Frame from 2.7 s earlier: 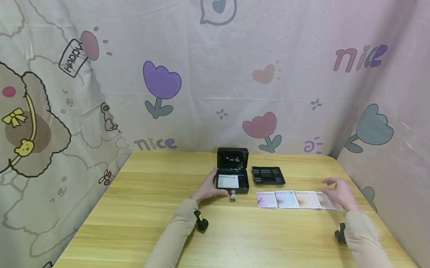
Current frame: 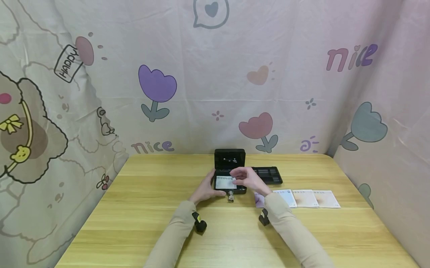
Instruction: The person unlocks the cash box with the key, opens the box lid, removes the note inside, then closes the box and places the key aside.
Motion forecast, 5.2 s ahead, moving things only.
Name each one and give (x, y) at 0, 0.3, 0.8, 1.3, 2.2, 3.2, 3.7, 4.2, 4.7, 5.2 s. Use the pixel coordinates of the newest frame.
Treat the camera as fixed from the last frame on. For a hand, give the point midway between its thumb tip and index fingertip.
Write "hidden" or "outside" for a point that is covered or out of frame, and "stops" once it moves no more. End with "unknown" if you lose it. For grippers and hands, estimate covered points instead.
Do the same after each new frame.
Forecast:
right hand: (228, 179) (226, 179) (223, 179) (222, 181) (221, 181) (220, 178) (221, 178) (222, 178) (224, 171) (230, 173)

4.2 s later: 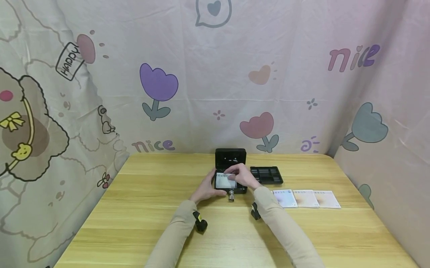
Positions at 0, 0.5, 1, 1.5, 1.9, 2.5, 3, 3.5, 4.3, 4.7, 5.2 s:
pale green banknote: (226, 180) (227, 176) (232, 180) (241, 189) (252, 202) (264, 214) (268, 219) stops
right hand: (222, 177) (225, 170) (230, 173) (240, 181) (251, 194) (262, 207) (267, 212) stops

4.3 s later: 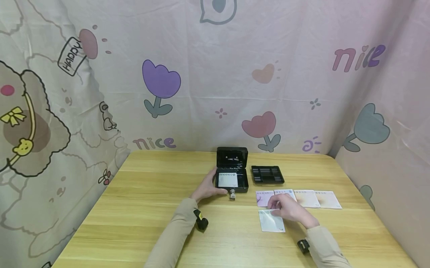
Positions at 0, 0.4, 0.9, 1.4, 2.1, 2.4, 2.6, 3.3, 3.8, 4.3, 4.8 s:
right hand: (268, 215) (268, 215) (268, 215) (267, 210) (255, 191) (248, 186) (243, 184) (231, 178) (224, 177) (221, 178) (220, 179)

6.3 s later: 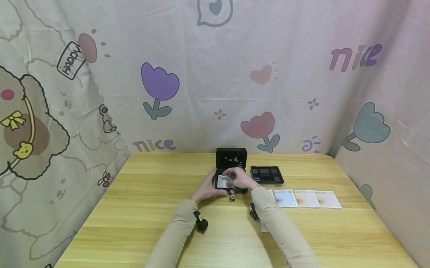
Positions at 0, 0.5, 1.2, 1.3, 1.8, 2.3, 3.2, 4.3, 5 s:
pale green banknote: (226, 182) (226, 181) (226, 180) (226, 180) (227, 177) (229, 176) (248, 187) (290, 208) (297, 216)
right hand: (220, 181) (220, 181) (223, 178) (223, 178) (225, 171) (228, 171) (248, 180) (288, 200) (293, 208)

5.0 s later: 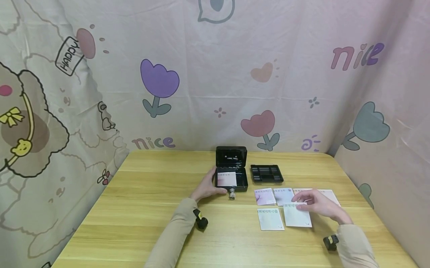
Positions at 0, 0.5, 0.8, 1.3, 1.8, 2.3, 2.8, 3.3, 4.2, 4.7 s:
right hand: (292, 207) (290, 212) (291, 213) (291, 214) (291, 212) (280, 196) (263, 187) (245, 183) (227, 178) (222, 177)

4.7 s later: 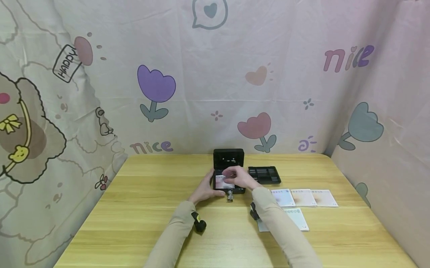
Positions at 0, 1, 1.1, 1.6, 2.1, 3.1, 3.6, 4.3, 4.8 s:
pink banknote: (224, 182) (224, 182) (224, 182) (224, 182) (224, 182) (224, 181) (225, 182) (225, 179) (237, 178)
right hand: (220, 180) (217, 181) (217, 182) (217, 182) (217, 182) (217, 181) (217, 181) (218, 174) (228, 171)

